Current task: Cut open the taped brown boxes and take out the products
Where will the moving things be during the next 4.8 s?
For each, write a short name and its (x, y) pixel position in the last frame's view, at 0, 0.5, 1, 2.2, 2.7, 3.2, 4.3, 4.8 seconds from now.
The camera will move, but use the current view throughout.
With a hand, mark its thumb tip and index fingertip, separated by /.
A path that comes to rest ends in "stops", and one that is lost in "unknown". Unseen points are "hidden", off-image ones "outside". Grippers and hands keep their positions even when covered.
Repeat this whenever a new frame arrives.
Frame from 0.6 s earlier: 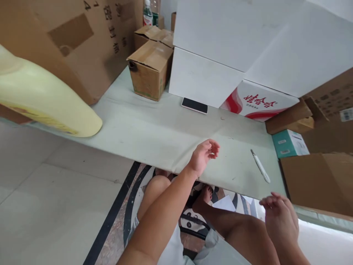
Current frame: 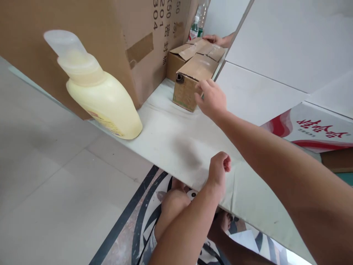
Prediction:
brown box with green print: (193, 81) (191, 83) (197, 98) (296, 184) (298, 189) (286, 186) (325, 204) (332, 208)
white utility knife: (321, 218) (321, 218) (321, 218) (321, 218) (321, 218) (309, 205) (349, 196) hidden
left hand: (228, 154)/(227, 163) (220, 152)/(218, 161) (192, 148)/(193, 153) (263, 174)/(256, 154) (269, 182)/(258, 161) (265, 183)/(256, 160) (288, 193)/(279, 173) (289, 198)/(284, 181)
right hand: (197, 95)/(194, 90) (194, 78)/(193, 81) (219, 98)/(216, 102) outside/(346, 212) outside/(348, 215) (307, 208)/(300, 196) (328, 203)/(328, 201) unknown

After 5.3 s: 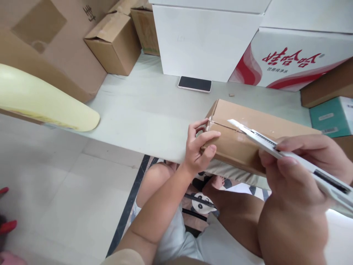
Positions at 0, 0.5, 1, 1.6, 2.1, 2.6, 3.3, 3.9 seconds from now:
brown box with green print: (256, 138) (263, 135) (262, 133) (264, 136) (266, 139) (265, 143) (249, 138) (281, 154)
white utility knife: hidden (274, 169) (281, 164) (310, 169) (331, 175) outside hidden hidden
left hand: (214, 146)/(220, 135) (217, 149)/(219, 135) (217, 148)/(220, 134) (218, 147)/(218, 133) (217, 147)/(219, 132) (214, 144)/(216, 131) (208, 140)/(199, 117) (201, 154)/(203, 155)

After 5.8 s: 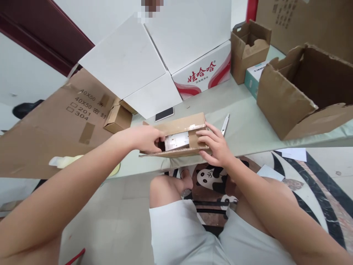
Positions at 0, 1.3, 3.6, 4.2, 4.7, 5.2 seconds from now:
brown box with green print: (179, 137) (178, 140) (166, 131) stops
white Super Meal box: (177, 141) (179, 136) (186, 218) (147, 159) (130, 88) (211, 196)
left hand: (159, 150)/(161, 146) (177, 150)/(178, 131) (176, 198)/(171, 199) (132, 181)/(151, 156) (115, 93)/(130, 108) (195, 219)/(199, 198)
right hand: (200, 151)/(197, 145) (182, 141)/(183, 141) unknown

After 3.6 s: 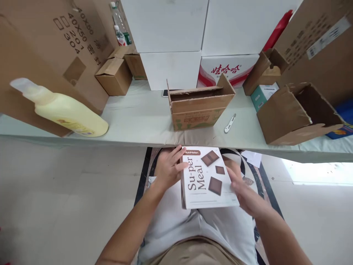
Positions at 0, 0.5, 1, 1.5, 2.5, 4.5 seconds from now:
white Super Meal box: (207, 177) (214, 109) (198, 38) (227, 164) (291, 149) (287, 128)
left hand: (186, 166)/(187, 164) (194, 124)/(194, 114) (178, 34)/(184, 60) (211, 180)/(208, 169) (178, 164)/(174, 172) (179, 165)/(174, 172)

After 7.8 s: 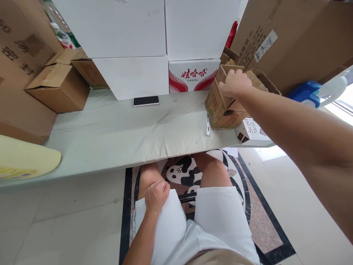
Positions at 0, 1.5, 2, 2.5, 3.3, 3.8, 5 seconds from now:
small taped brown box: (60, 88) hidden (70, 96) (127, 129) (162, 114) (158, 124) (166, 127)
white utility knife: (208, 124) (208, 124) (208, 124) (208, 124) (208, 124) hidden (196, 113)
right hand: (215, 75)/(229, 76) (165, 142)/(165, 138) (166, 142)/(165, 137) (167, 141)/(166, 138) (192, 132)/(193, 129) (186, 136)/(185, 134) (183, 116)/(182, 111)

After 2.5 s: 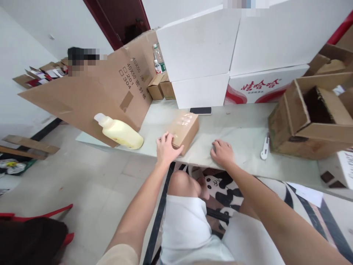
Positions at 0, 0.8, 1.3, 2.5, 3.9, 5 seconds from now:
small taped brown box: (184, 131) (219, 119) (208, 128) (211, 133) stops
white utility knife: (265, 146) (265, 146) hidden (252, 131) hidden (251, 144)
left hand: (180, 145)/(174, 138) (204, 140)/(197, 129) (195, 150)/(191, 138) (199, 143)/(196, 135) (202, 145)/(199, 136) (202, 146)/(199, 135)
right hand: (212, 148)/(211, 145) (242, 147)/(244, 143) (234, 149)/(233, 147) (236, 132)/(236, 128) unknown

